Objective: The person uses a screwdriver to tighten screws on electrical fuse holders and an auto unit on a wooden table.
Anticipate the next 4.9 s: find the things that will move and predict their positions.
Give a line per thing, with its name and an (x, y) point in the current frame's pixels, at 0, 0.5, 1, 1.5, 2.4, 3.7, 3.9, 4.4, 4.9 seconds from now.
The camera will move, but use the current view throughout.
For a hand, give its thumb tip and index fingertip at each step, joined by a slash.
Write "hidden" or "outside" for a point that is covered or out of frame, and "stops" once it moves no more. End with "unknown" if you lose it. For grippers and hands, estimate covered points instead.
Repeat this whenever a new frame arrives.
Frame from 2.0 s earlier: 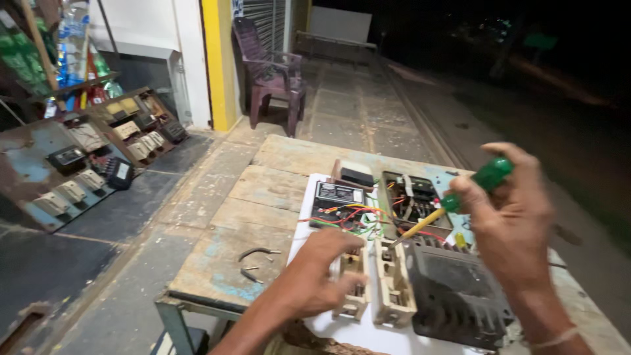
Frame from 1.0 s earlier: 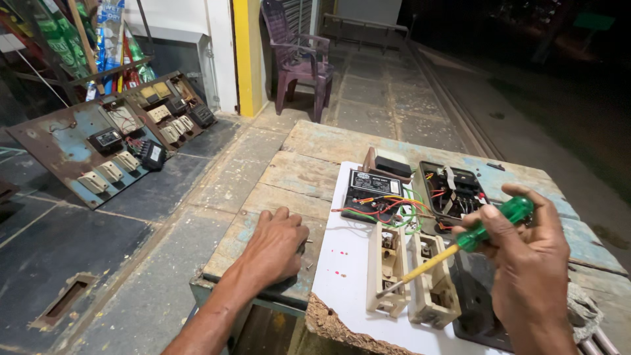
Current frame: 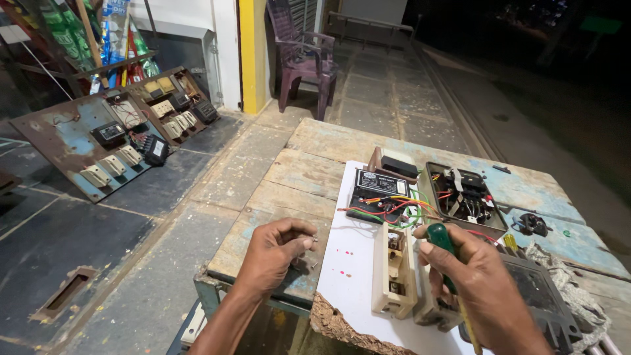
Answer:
green-handled screwdriver with yellow shaft: (454, 286) (462, 287) (502, 274) (501, 270) (474, 277) (513, 287) (514, 286) (469, 275) (571, 223)
small metal screw: (313, 240) (379, 249) (453, 268) hidden hidden hidden hidden hidden hidden
left hand: (308, 242)/(314, 234) (372, 252)/(372, 222) (446, 276)/(455, 244) (450, 289)/(459, 261) (430, 321)/(435, 266) (432, 330)/(444, 265) (433, 328)/(444, 264) (430, 327)/(439, 264) (441, 329)/(448, 270)
right hand: (424, 247)/(414, 244) (413, 256)/(413, 259) (463, 269)/(464, 282) (467, 271)/(470, 281) (461, 290)/(461, 282) (452, 300)/(446, 274) (453, 301)/(446, 274) (457, 288)/(454, 280) outside/(608, 174)

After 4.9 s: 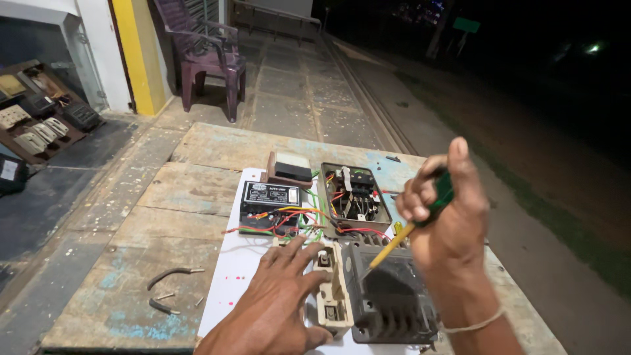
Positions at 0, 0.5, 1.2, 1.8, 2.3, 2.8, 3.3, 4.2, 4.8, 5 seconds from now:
green-handled screwdriver with yellow shaft: (411, 225) (372, 245) (354, 262) (355, 266) (353, 265) (355, 266) (355, 264) (355, 270) (359, 274) (355, 269)
left hand: (321, 344)/(329, 278) (315, 348)/(326, 300) (316, 352)/(322, 300) (318, 351)/(329, 300) stops
right hand: (468, 147)/(434, 175) (417, 186)/(387, 205) (363, 227)/(354, 202) (352, 261)/(355, 199) (348, 249)/(361, 199) (356, 250)/(358, 196) (353, 246)/(360, 201) (351, 248)/(359, 202) (359, 255)/(359, 196) (354, 252)/(363, 205)

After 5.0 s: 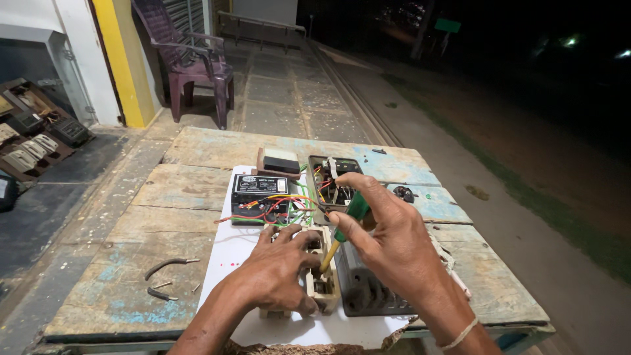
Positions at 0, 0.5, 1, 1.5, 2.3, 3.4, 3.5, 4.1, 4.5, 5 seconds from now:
right hand: (337, 221)/(343, 180) (333, 222)/(326, 170) (340, 224)/(344, 184) (333, 221)/(325, 176) (344, 224)/(342, 180) (334, 225)/(337, 175) (336, 225)/(336, 177) (336, 230)/(341, 185) (334, 225)/(341, 181) (335, 216)/(346, 176)

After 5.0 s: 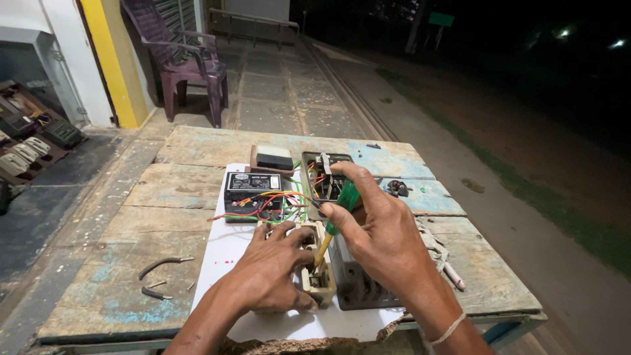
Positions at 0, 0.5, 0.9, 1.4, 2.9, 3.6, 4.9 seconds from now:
right hand: (325, 209)/(336, 168) (322, 196)/(326, 149) (322, 204)/(326, 157) (326, 211)/(326, 170) (322, 208)/(328, 167) (328, 206)/(337, 166) (327, 216)/(326, 170)

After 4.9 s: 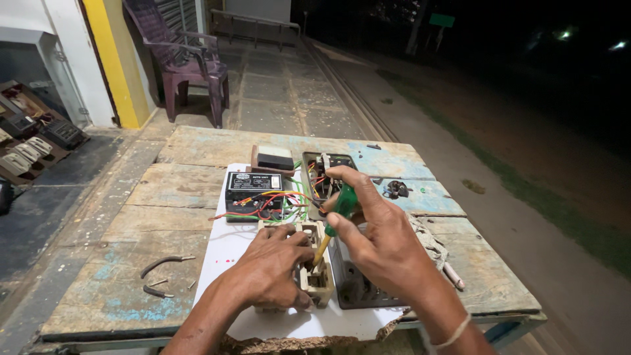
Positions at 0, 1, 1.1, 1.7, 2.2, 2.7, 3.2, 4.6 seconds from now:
left hand: (305, 313)/(309, 266) (304, 310)/(312, 263) (303, 310)/(312, 266) (304, 312)/(312, 267) (305, 313)/(308, 267) (304, 313)/(309, 265) (302, 313)/(308, 266) (310, 299)/(311, 259)
right hand: (327, 215)/(326, 170) (342, 208)/(350, 166) (339, 209)/(347, 168) (327, 220)/(336, 171) (322, 216)/(324, 160) (322, 223)/(327, 173) (327, 217)/(329, 168) (323, 197)/(331, 152)

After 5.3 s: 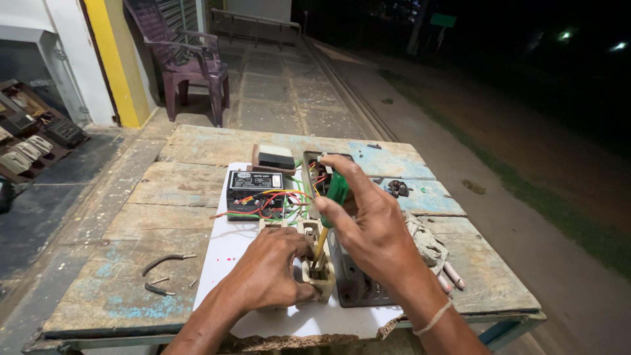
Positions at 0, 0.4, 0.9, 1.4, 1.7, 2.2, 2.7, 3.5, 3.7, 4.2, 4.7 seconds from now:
left hand: (307, 293)/(302, 263) (309, 295)/(313, 258) (310, 298)/(312, 259) (313, 299)/(310, 257) (314, 306)/(310, 263) (308, 307)/(314, 223) (312, 301)/(323, 220) (313, 297)/(320, 220) (310, 296)/(319, 222) (308, 297)/(316, 231) (308, 298)/(319, 229)
right hand: (320, 203)/(326, 161) (327, 199)/(332, 159) (328, 199)/(328, 153) (323, 203)/(335, 167) (330, 200)/(342, 166) (339, 206)/(343, 168) (342, 201)/(342, 159) (339, 206)/(338, 164) (325, 202)/(323, 156) (334, 203)/(340, 164) (333, 205)/(338, 168)

